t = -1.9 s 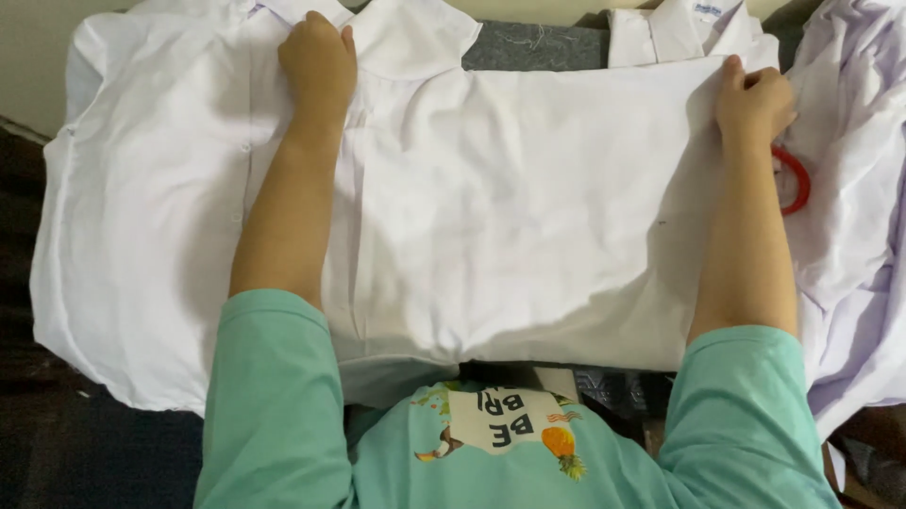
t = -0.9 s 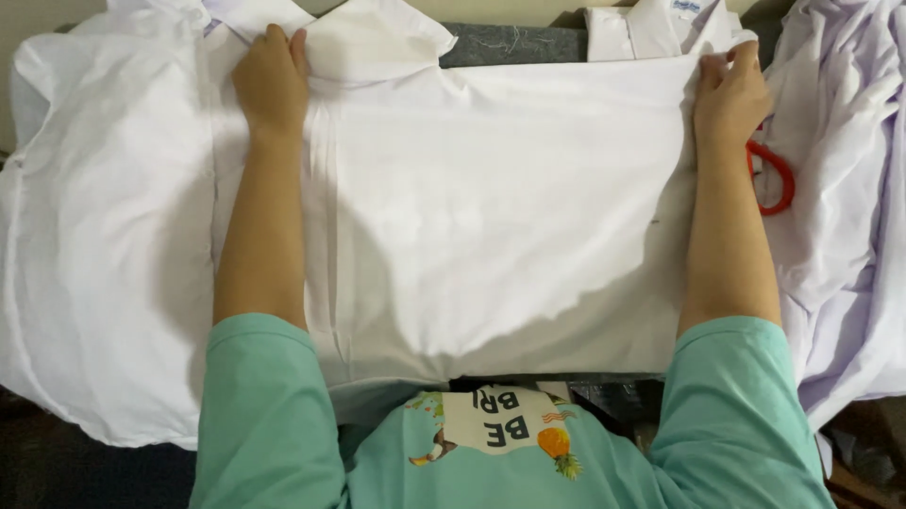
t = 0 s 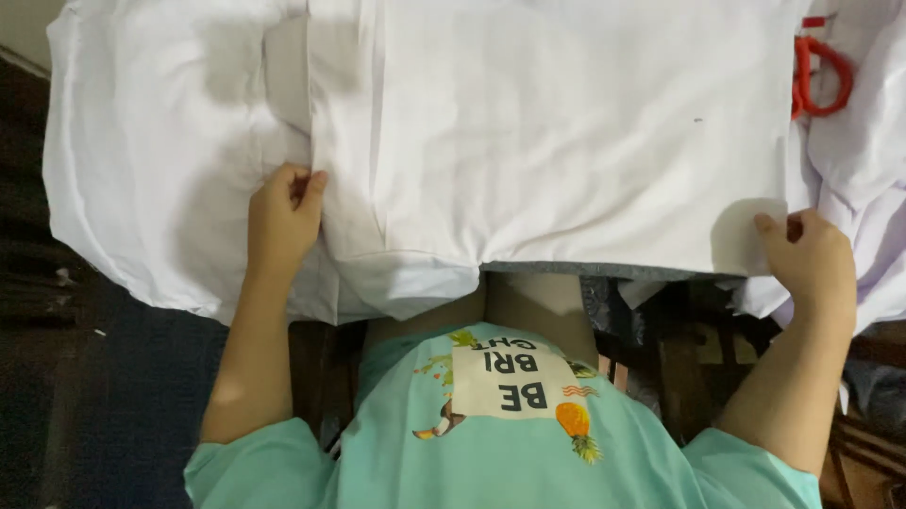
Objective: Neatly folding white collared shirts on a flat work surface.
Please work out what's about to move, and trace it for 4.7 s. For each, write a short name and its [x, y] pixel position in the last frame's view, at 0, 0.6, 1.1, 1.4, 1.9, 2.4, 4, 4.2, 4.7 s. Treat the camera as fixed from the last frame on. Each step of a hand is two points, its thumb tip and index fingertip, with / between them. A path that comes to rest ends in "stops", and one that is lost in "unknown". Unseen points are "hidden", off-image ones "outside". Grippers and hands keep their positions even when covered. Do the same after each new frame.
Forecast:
white collared shirt: [545, 116] [551, 129] [542, 140] [541, 134] [533, 135] [529, 137] [532, 118] [527, 120] [520, 132]
left hand: [322, 174]/[319, 192] [350, 229]/[347, 238] [349, 256]/[348, 265] [348, 244]/[347, 254] [356, 252]/[347, 257] [354, 253]/[348, 256] [336, 185]/[333, 201] [357, 233]/[353, 242] [371, 243]/[375, 245]
right hand: [768, 219]/[782, 240] [779, 239]/[783, 255] [767, 212]/[773, 222] [493, 249]/[489, 233] [416, 214]/[421, 211] [404, 231]/[407, 231] [485, 45]/[475, 39] [441, 147]/[423, 141] [400, 262]/[399, 260]

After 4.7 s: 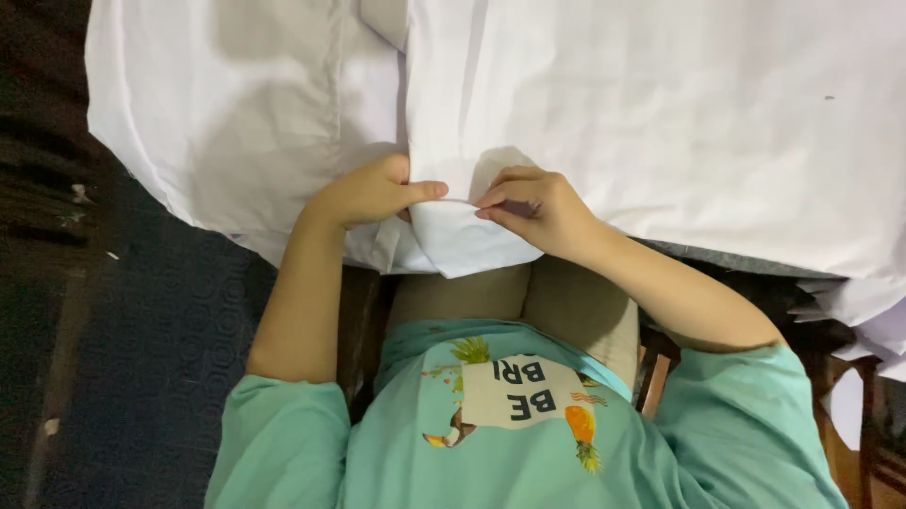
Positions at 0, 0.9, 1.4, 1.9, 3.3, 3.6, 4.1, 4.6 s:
white collared shirt: [648, 78] [649, 89] [645, 95] [647, 99] [644, 99] [641, 93] [632, 94] [626, 92]
left hand: [445, 188]/[442, 192] [468, 228]/[469, 215] [448, 149]/[473, 214] [474, 272]/[494, 197] [454, 204]/[445, 187] [417, 146]/[414, 151] [401, 131]/[401, 132] [400, 130]/[400, 137]
right hand: [479, 212]/[479, 210] [473, 215]/[470, 215] [490, 249]/[485, 252] [494, 238]/[490, 236] [545, 181]/[546, 179] [660, 157]/[663, 162] [632, 154]/[636, 153] [662, 155]/[666, 153]

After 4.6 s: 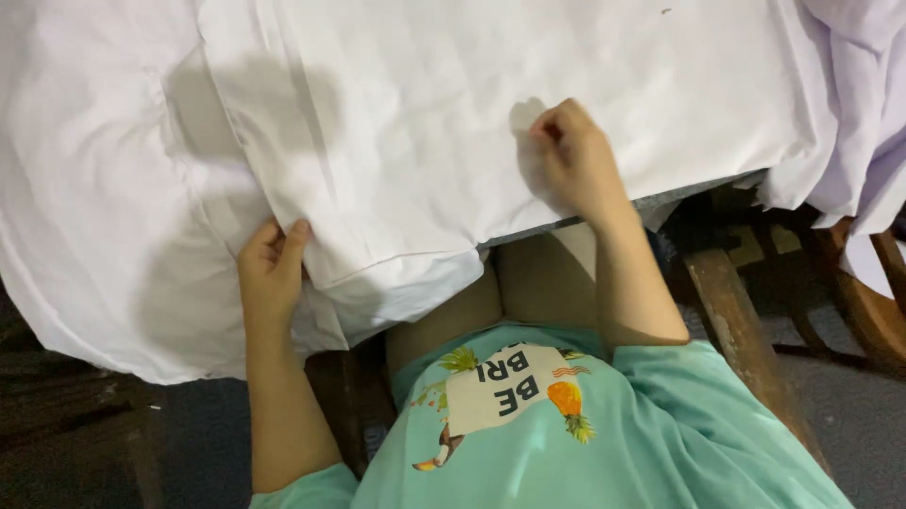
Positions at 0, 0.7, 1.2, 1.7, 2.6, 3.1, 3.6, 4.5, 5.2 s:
left hand: [300, 225]/[304, 229] [297, 223]/[299, 228] [299, 221]/[291, 205] [524, 215]/[519, 179] [513, 202]/[518, 187] [475, 26]/[467, 5] outside outside outside
right hand: [537, 138]/[540, 135] [613, 143]/[619, 136] outside outside outside outside outside outside outside

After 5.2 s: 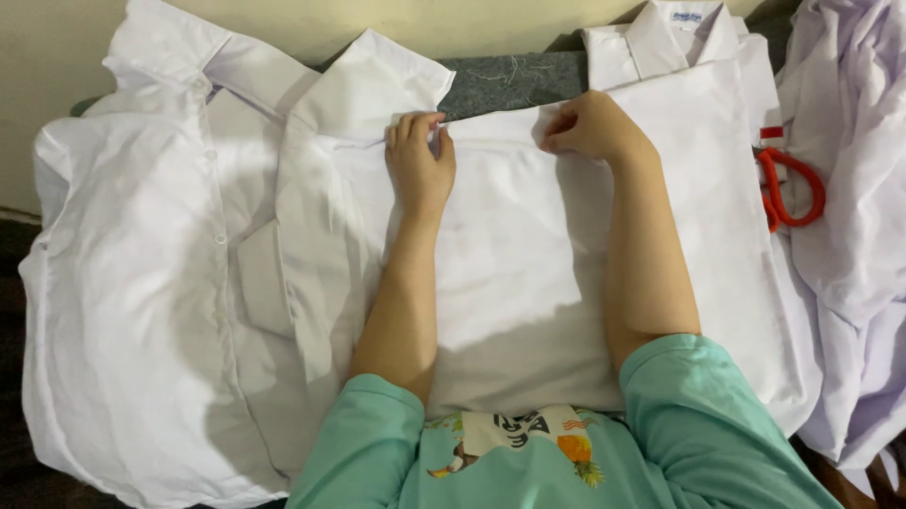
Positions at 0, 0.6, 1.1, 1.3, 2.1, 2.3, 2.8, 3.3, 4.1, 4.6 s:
left hand: [441, 133]/[443, 118] [445, 139]/[448, 126] [485, 138]/[487, 126] [520, 170]/[513, 156] [316, 89]/[294, 100] [294, 98]/[300, 103] [285, 90]/[293, 92] [568, 239]/[543, 195] [502, 158]/[526, 139] [535, 165]/[518, 117]
right hand: [552, 147]/[550, 144] [571, 71]/[565, 74] [559, 68]/[569, 102] [550, 144]/[553, 136] [719, 75]/[727, 87] [735, 71]/[741, 80] [733, 74]/[741, 83] [558, 182]/[551, 175] [551, 176]/[553, 175] [566, 48]/[603, 65]

